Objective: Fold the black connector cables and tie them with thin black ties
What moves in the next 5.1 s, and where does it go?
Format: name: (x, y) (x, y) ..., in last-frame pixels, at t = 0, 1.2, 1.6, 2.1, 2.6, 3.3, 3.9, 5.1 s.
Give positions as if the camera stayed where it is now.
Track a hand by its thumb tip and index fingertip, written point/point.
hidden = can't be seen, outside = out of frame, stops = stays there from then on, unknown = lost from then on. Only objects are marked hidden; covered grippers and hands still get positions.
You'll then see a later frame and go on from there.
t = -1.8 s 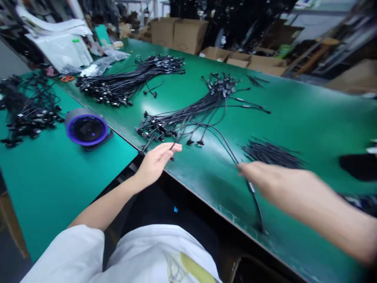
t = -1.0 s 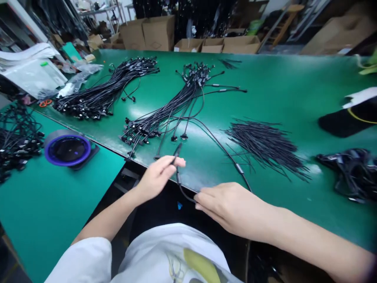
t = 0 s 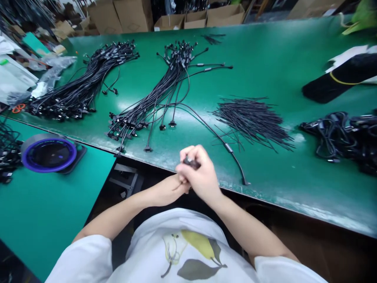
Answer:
black connector cable: (190, 164) (199, 163) (205, 179) (214, 180) (199, 153) (186, 152) (191, 152) (199, 157)
thin black tie: hidden hidden hidden hidden hidden hidden (224, 122) (190, 160)
left hand: (192, 181)/(190, 188) (204, 165)/(198, 175) (211, 175)/(201, 184) (217, 185)/(213, 194) (199, 162)/(196, 172) (187, 158)/(183, 170) (193, 157)/(193, 167) (193, 164)/(195, 153)
right hand: (174, 165)/(188, 162) (205, 164)/(202, 150) (211, 179)/(214, 182) (221, 180)/(226, 180) (234, 157)/(237, 145) (229, 129)/(226, 131) (232, 125)/(230, 127) (201, 168)/(198, 172)

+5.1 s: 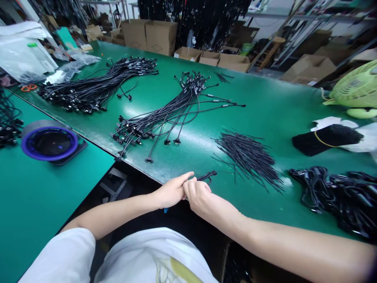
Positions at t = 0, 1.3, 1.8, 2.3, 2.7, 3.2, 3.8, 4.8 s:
black connector cable: (199, 179) (194, 179) (195, 178) (203, 184) (211, 180) (208, 183) outside hidden
thin black tie: (190, 180) (194, 178) (195, 179) (204, 183) (210, 181) (208, 183) hidden hidden
left hand: (192, 185)/(194, 173) (189, 178)/(186, 193) (193, 176)/(199, 177) (206, 179)/(210, 184) (210, 185)/(212, 186) (208, 175)/(208, 190) (210, 190)/(206, 190) (155, 147)/(159, 139)
right hand: (201, 191)/(195, 194) (199, 177)/(199, 186) (201, 180)/(204, 196) (220, 169)/(211, 166) (217, 176)/(210, 165) (219, 173)/(208, 180) outside (283, 150)/(276, 152)

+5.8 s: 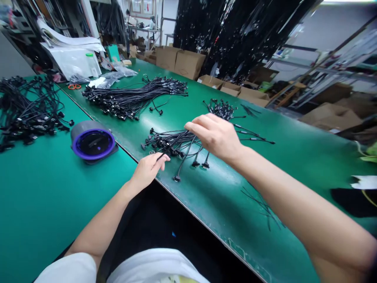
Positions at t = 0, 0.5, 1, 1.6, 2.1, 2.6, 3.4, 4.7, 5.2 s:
black connector cable: (187, 132) (246, 120) (228, 160) (200, 176) (202, 172) (237, 208) (237, 230) (214, 194) (214, 193)
left hand: (166, 158)/(168, 158) (171, 178)/(174, 183) (188, 182)/(186, 186) (178, 174)/(187, 176) (189, 182)/(192, 177) (230, 215)/(231, 224) (237, 258)/(231, 258) (209, 190)/(224, 200) (215, 191)/(219, 203)
right hand: (196, 123)/(187, 123) (297, 138)/(283, 135) (266, 221)/(265, 226) (279, 211)/(266, 209) (267, 227)/(259, 224) (250, 210)/(240, 207) (263, 224)/(235, 212) (217, 218)/(223, 210) (220, 221)/(225, 215)

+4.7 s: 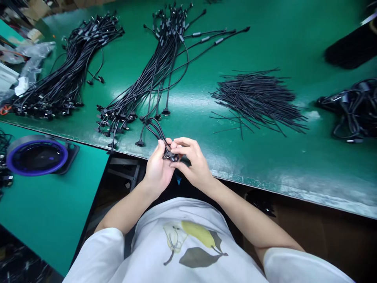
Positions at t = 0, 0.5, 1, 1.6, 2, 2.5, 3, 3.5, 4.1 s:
black connector cable: (161, 141) (161, 142) (199, 163) (206, 165) (213, 167) (206, 140) (204, 140) (195, 153) (189, 126)
thin black tie: hidden hidden hidden hidden hidden (232, 127) (195, 140) (196, 152) (187, 131)
left hand: (160, 140)/(170, 143) (163, 139)/(168, 148) (200, 160)/(204, 171) (206, 166)/(195, 175) (211, 166)/(205, 174) (207, 144)/(205, 152) (199, 146)/(206, 139) (197, 157)/(201, 143) (175, 125)/(195, 120)
right hand: (172, 161)/(172, 152) (173, 163)/(176, 155) (205, 110)/(196, 122) (212, 167)/(215, 169) (219, 170)/(222, 168) (256, 129)/(254, 132) (207, 152)/(203, 155) (206, 159)/(207, 158) (192, 131)/(191, 136)

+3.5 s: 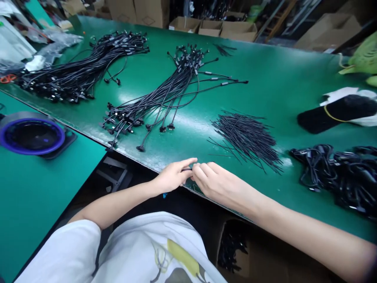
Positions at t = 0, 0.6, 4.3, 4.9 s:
black connector cable: (191, 169) (192, 144) hidden hidden
black connector cable: hidden hidden (167, 64) (232, 127)
thin black tie: (192, 169) (189, 148) hidden hidden
left hand: (192, 173)/(197, 162) (181, 139)/(199, 141) (104, 127)/(108, 134) (116, 125)/(119, 123)
right hand: (201, 177)/(201, 176) (194, 149)/(191, 153) unknown

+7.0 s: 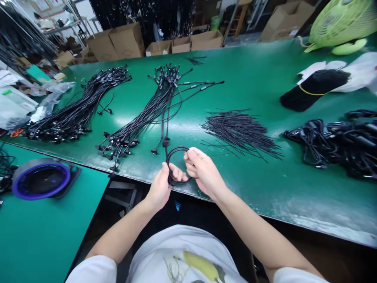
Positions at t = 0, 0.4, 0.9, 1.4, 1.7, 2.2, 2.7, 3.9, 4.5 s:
black connector cable: (177, 151) (178, 168) (187, 190) (196, 191) (202, 197) (202, 169) (199, 170) (195, 178) (185, 159)
thin black tie: hidden hidden hidden hidden hidden (262, 150) (259, 147) (186, 182) (185, 162)
left hand: (167, 158)/(176, 176) (178, 174)/(180, 184) (189, 182)/(194, 197) (197, 193)/(192, 203) (203, 198)/(196, 206) (201, 172)/(197, 182) (203, 173)/(200, 183) (189, 188)/(188, 167) (179, 177)/(192, 181)
right hand: (188, 148)/(187, 159) (184, 168)/(177, 170) (186, 153)/(187, 162) (199, 192)/(199, 191) (202, 201)/(206, 200) (271, 154)/(270, 156) (264, 150)/(264, 152) (194, 186)/(199, 188) (189, 162)/(195, 173)

